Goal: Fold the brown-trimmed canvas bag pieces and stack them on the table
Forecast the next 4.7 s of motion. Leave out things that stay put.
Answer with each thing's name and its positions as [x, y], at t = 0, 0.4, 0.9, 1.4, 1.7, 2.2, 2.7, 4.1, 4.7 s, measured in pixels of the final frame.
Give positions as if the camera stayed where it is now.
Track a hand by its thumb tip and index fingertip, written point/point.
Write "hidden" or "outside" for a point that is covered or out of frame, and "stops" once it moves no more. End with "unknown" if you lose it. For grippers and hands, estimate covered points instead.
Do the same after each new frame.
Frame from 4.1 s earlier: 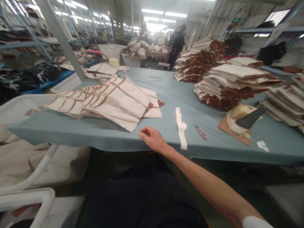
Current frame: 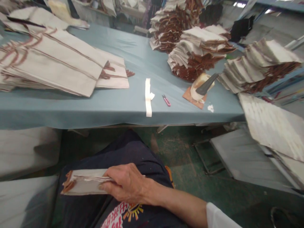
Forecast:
brown-trimmed canvas bag piece: [97, 182] [95, 183] [107, 168] [109, 164] [105, 169] [98, 175] [86, 183] [93, 173] [94, 170]
right hand: [95, 189]/[104, 186] [96, 189]/[103, 185] [114, 175]/[117, 176] [122, 172]/[126, 176] [119, 175]/[121, 178] [112, 179]/[115, 181] [82, 209]/[94, 195] [102, 179]/[104, 184] [105, 175]/[111, 175]

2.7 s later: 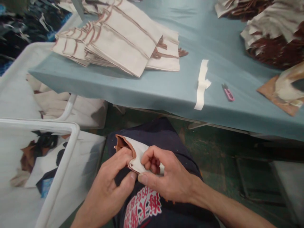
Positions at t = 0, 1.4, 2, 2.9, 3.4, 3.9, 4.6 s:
brown-trimmed canvas bag piece: [139, 156] [145, 150] [146, 148] [146, 155] [144, 159] [145, 165] [147, 163]
left hand: [133, 167]/[136, 176] [148, 161]/[151, 166] [150, 158]/[156, 162] [155, 162]/[156, 177] [151, 161]/[154, 167] [147, 158]/[151, 162] [147, 163]/[151, 172]
right hand: [137, 176]/[145, 169] [153, 159]/[154, 164] [155, 156]/[160, 158] [154, 166]/[163, 169] [153, 160]/[156, 161] [162, 165]/[157, 163] [158, 167]/[156, 170]

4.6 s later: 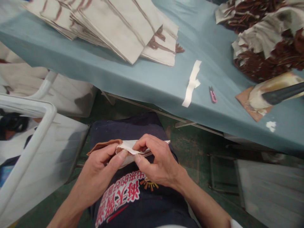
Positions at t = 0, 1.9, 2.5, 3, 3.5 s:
brown-trimmed canvas bag piece: [128, 151] hidden [169, 123] [174, 120] [175, 119]
white tape strip: [192, 84] [192, 84] [192, 84] [192, 78] [195, 78]
right hand: [139, 155]/[136, 157] [187, 108]/[188, 99] [189, 95]/[184, 99] [187, 93]/[187, 98] [190, 90]/[192, 99]

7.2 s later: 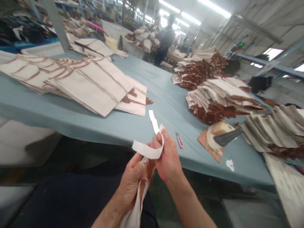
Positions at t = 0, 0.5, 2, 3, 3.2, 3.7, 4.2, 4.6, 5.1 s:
brown-trimmed canvas bag piece: [141, 193] [114, 222] outside outside outside outside outside outside outside
white tape strip: [152, 153] [134, 175] [152, 177] [126, 198] [117, 203] [105, 223] outside outside outside
left hand: [145, 160]/[153, 150] [129, 168]/[130, 168] [119, 181]/[106, 204] [111, 204]/[117, 214] [113, 206]/[123, 212] [92, 209]/[107, 203] outside outside outside
right hand: [162, 130]/[160, 150] [161, 158]/[159, 172] [188, 160]/[180, 172] [165, 178]/[168, 175] [116, 214]/[121, 179] [91, 215]/[109, 214] outside [95, 225]/outside outside

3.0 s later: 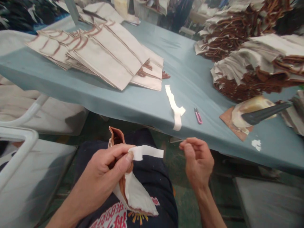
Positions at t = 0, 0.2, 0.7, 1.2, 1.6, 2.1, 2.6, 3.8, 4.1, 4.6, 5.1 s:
brown-trimmed canvas bag piece: [132, 184] [135, 186] [128, 185] [103, 186] [104, 187] [114, 165] [111, 181] [110, 174] [110, 172] [110, 165] [103, 165]
white tape strip: [146, 151] [139, 154] [131, 165] [123, 183] [126, 178] [119, 186] [120, 166] [117, 159] [116, 159] [119, 160] [117, 165]
left hand: [135, 152]/[140, 161] [137, 154]/[144, 160] [120, 154]/[130, 155] [66, 186]/[83, 204] [96, 199]/[94, 216] [107, 170]/[115, 185] [114, 165]/[122, 179] [110, 164]/[106, 180] [109, 164]/[112, 174] [107, 166]/[112, 180] [105, 167]/[110, 181]
right hand: [181, 143]/[184, 141] [140, 158]/[142, 137] [121, 156]/[133, 162] [118, 175]/[124, 183] [123, 169]/[129, 178] [110, 179]/[120, 186] [116, 163]/[121, 169] [115, 156]/[119, 161] [114, 157]/[118, 162] [112, 160]/[121, 161] [109, 158]/[125, 168]

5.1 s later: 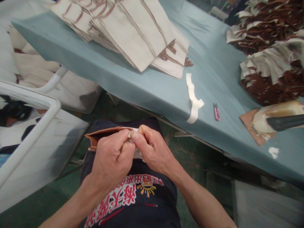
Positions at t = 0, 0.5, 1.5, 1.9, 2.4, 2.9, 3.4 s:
brown-trimmed canvas bag piece: [123, 138] [133, 143] [139, 153] [139, 152] [137, 152] [137, 160] [134, 164]
white tape strip: [136, 141] [142, 148] [146, 175] [144, 174] [142, 175] [143, 187] [141, 187]
left hand: [125, 139]/[128, 153] [133, 142]/[136, 157] [130, 152]/[136, 164] [125, 150]/[133, 157] [125, 154]/[143, 156] unknown
right hand: [129, 132]/[142, 145] [140, 125]/[148, 147] [137, 156]/[154, 156] [135, 153]/[149, 155] [132, 160]/[144, 157] [129, 164]/[149, 164] [141, 159]/[141, 166]

